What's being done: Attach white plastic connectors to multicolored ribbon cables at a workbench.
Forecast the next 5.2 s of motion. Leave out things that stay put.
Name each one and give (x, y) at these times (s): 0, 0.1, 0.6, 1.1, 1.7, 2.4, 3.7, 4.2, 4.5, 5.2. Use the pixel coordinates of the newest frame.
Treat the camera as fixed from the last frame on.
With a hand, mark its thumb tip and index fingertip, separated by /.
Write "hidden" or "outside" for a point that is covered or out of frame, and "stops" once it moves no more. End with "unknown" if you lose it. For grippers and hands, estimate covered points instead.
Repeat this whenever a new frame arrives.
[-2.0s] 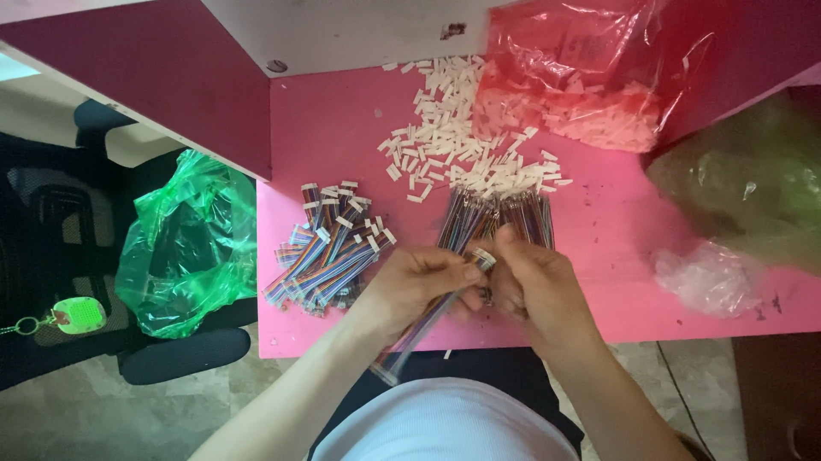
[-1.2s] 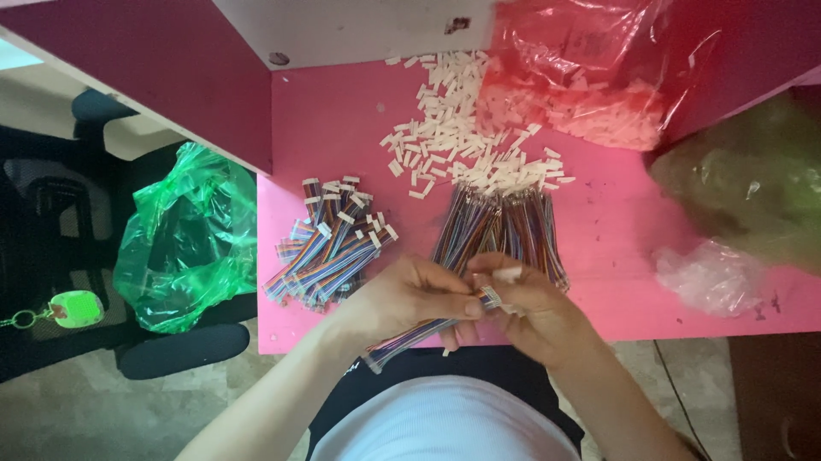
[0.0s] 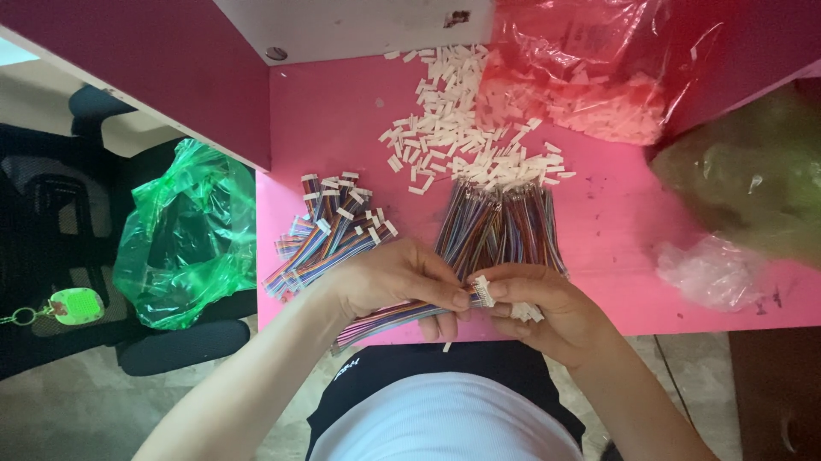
multicolored ribbon cable: (404, 311) (403, 311) (402, 310) (398, 312) (401, 312) (441, 280) (439, 280) (329, 239) stops
white plastic connector: (484, 291) (483, 291) (482, 287) (475, 291) (474, 286) (467, 281) (463, 279) (378, 208) stops
handful of white plastic connectors: (526, 311) (525, 311) (528, 310) (529, 309) (523, 288) (512, 281) (511, 280) (586, 276) hidden hidden
left hand: (464, 301)/(462, 314) (463, 300)/(460, 313) (462, 295)/(464, 306) (461, 305)/(461, 311) (452, 292)/(451, 307) (454, 283)/(453, 295) (450, 291)/(440, 299) (375, 223)/(367, 208) (461, 300)/(436, 289) (455, 251)/(459, 250)
right hand: (499, 289)/(478, 284) (499, 289)/(479, 284) (496, 282)/(477, 280) (489, 291)/(475, 283) (482, 290)/(475, 280) (472, 290)/(465, 284) (469, 282)/(464, 280) (586, 220)/(560, 245) (516, 274)/(507, 282) (571, 302)/(559, 320)

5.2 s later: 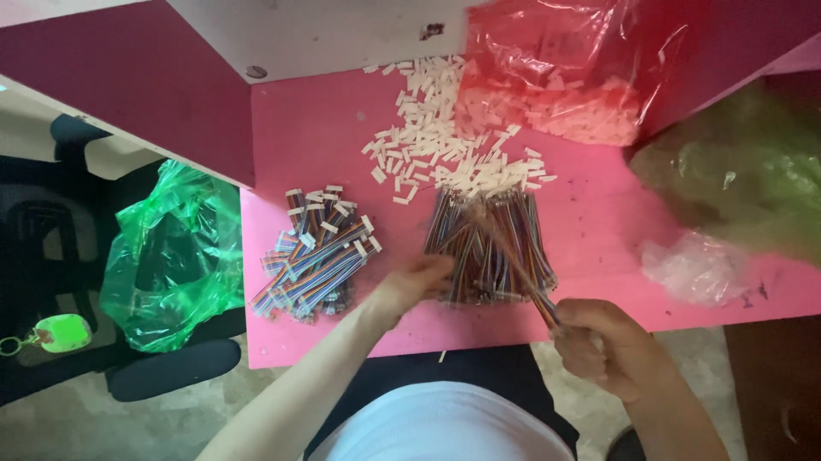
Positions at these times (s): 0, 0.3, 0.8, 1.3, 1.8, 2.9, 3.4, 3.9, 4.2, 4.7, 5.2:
multicolored ribbon cable: (516, 265) (483, 240) (458, 264) (454, 318) (454, 318) (423, 315) (431, 336) (410, 327) (410, 324) (407, 323) (403, 325)
white plastic connector: hidden hidden hidden hidden hidden (494, 269) (499, 311) (488, 306) (488, 303) (487, 301) (480, 302)
handful of white plastic connectors: hidden hidden hidden hidden hidden (526, 298) (521, 323) (530, 327) (530, 326) (529, 325) (536, 326)
left hand: (447, 260)/(452, 259) (505, 292)/(518, 281) (447, 212)/(465, 212) (486, 279)/(495, 283) (485, 279)/(497, 282) (461, 287)/(472, 291) (480, 321)/(489, 329) (468, 318)/(467, 330) stops
right hand: (563, 307)/(552, 326) (513, 313)/(514, 318) (483, 333)/(488, 338) (512, 240)/(520, 279) (513, 241)/(518, 283) (507, 266)/(490, 259) (493, 290)/(474, 283) (501, 298)/(486, 295) (505, 299)/(486, 294) (503, 299)/(483, 295) (498, 300)/(483, 295)

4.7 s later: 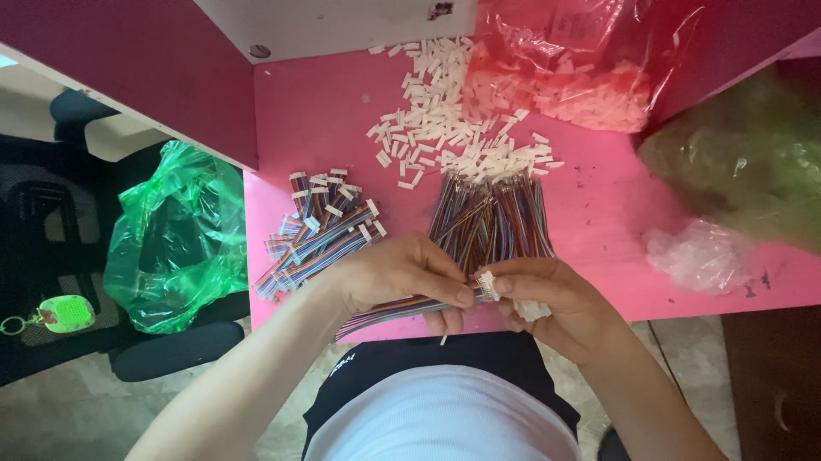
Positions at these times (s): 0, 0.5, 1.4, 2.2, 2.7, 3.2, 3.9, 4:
multicolored ribbon cable: (408, 306) (403, 308) (427, 301) (439, 279) (439, 276) (434, 276) (321, 233) (321, 233)
white plastic connector: (489, 284) (483, 285) (474, 291) (472, 279) (465, 277) (461, 273) (356, 201) (356, 201)
handful of white plastic connectors: (531, 310) (538, 310) (518, 289) (513, 281) (504, 280) (499, 278) hidden hidden
left hand: (468, 299)/(466, 311) (466, 301)/(467, 310) (463, 307)/(463, 313) (457, 293)/(451, 308) (455, 289)/(448, 287) (447, 290)/(445, 289) (426, 245)/(424, 222) (462, 264)/(462, 254)
right hand: (505, 283)/(485, 279) (500, 284)/(485, 279) (480, 296)/(476, 291) (478, 286)/(474, 283) (472, 282)/(467, 276) (469, 276)/(463, 273) (535, 276)/(552, 282) (547, 274)/(552, 285)

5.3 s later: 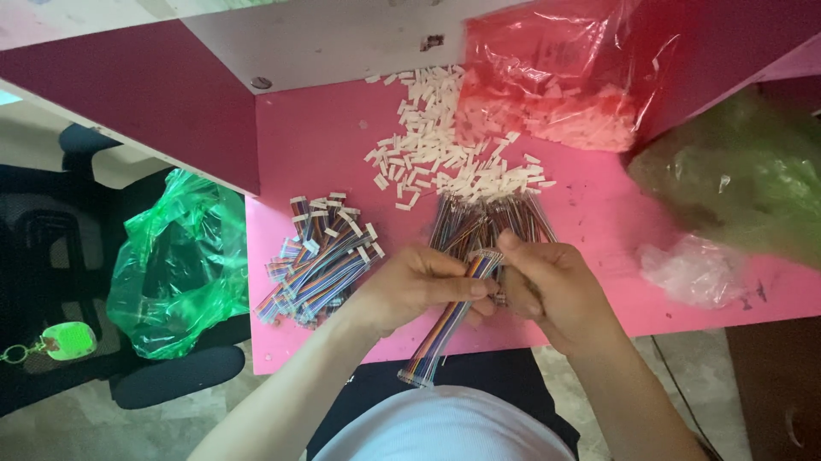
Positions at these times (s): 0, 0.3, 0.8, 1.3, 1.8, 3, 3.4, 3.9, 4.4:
multicolored ribbon cable: (446, 323) (439, 321) (422, 313) (423, 335) (407, 326) (399, 326) (400, 330) (441, 304) (432, 319)
white plastic connector: hidden hidden (494, 267) (474, 297) (485, 305) (476, 306) stops
handful of white plastic connectors: hidden hidden (516, 301) (510, 328) (527, 323) (529, 327) (525, 319) (518, 301) (516, 305)
left hand: (477, 290)/(490, 291) (476, 266)/(489, 276) (463, 278)/(473, 287) (471, 319)/(479, 327) (466, 314)/(467, 325) (463, 317)/(462, 327) (466, 319)/(462, 326) (463, 310)/(459, 323) (451, 308)/(447, 320)
right hand: (511, 237)/(520, 282) (491, 237)/(476, 253) (501, 279)/(486, 253) (493, 308)/(473, 294) (499, 303)/(484, 296) (488, 305)/(478, 300) (486, 305)/(479, 300) (483, 305)/(475, 301) (479, 311)/(472, 301)

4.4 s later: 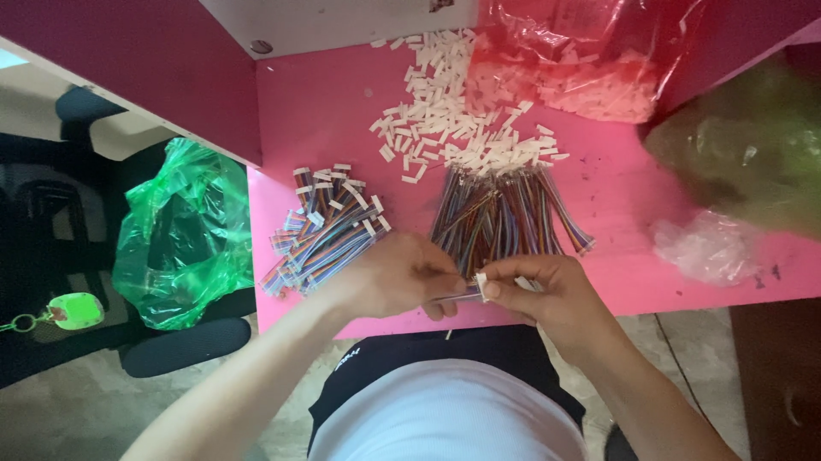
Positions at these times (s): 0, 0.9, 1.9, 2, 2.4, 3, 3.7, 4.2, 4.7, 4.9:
multicolored ribbon cable: (439, 297) (440, 271) (418, 279) (416, 279) (416, 276) (413, 289) (309, 222) (318, 234) stops
multicolored ribbon cable: (564, 211) (564, 211) (564, 211) (564, 211) (564, 211) (564, 211) (562, 208) (557, 212) (555, 190) (548, 190)
white plastic connector: (482, 286) (480, 269) (486, 257) (486, 256) (487, 255) (478, 260) (357, 184) (362, 191) stops
handful of white plastic connectors: (526, 284) (519, 272) (524, 294) (524, 294) (524, 294) (513, 301) hidden hidden hidden hidden
left hand: (458, 285)/(454, 298) (457, 279)/(450, 293) (470, 296)/(467, 289) (466, 293)/(463, 288) (468, 288)/(461, 280) (467, 288)/(465, 279) (348, 215)/(339, 188) (441, 249)/(437, 230) (546, 244)/(556, 254) (547, 240)/(556, 246)
right hand: (487, 289)/(480, 279) (491, 272)/(482, 267) (501, 254)/(486, 252) (500, 255)/(485, 252) (498, 254)/(484, 252) (488, 258)/(477, 257) (576, 245)/(598, 235) (562, 248)/(585, 235) (551, 251)/(545, 265) (544, 269)/(537, 277)

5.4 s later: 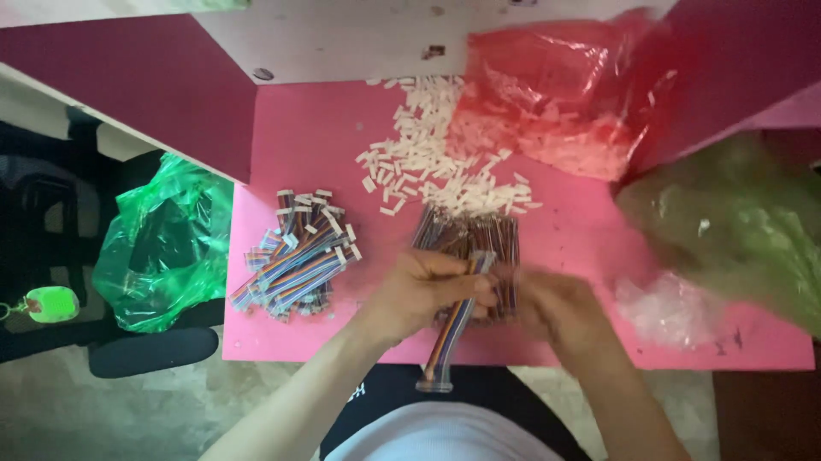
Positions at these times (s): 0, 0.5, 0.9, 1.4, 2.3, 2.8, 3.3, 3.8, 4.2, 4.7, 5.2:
multicolored ribbon cable: (453, 327) (431, 350) (425, 360) (421, 371) (415, 360) (402, 354) (396, 345) stops
handful of white plastic connectors: hidden hidden hidden hidden (491, 345) (512, 341) (515, 337) (514, 336) (518, 338) stops
left hand: (476, 274)/(485, 276) (463, 310)/(473, 312) (459, 321)/(468, 322) (451, 330)/(459, 333) (450, 326)/(467, 330) (448, 336)/(456, 342) (447, 333)/(450, 342) (447, 325)/(447, 337) (445, 328)/(452, 335) stops
right hand: (511, 289)/(491, 291) (474, 269)/(458, 287) (479, 268)/(460, 295) (453, 291)/(439, 297) (473, 321)/(453, 307) (484, 319)/(470, 312) (488, 315)/(469, 311) (489, 313)/(471, 306) stops

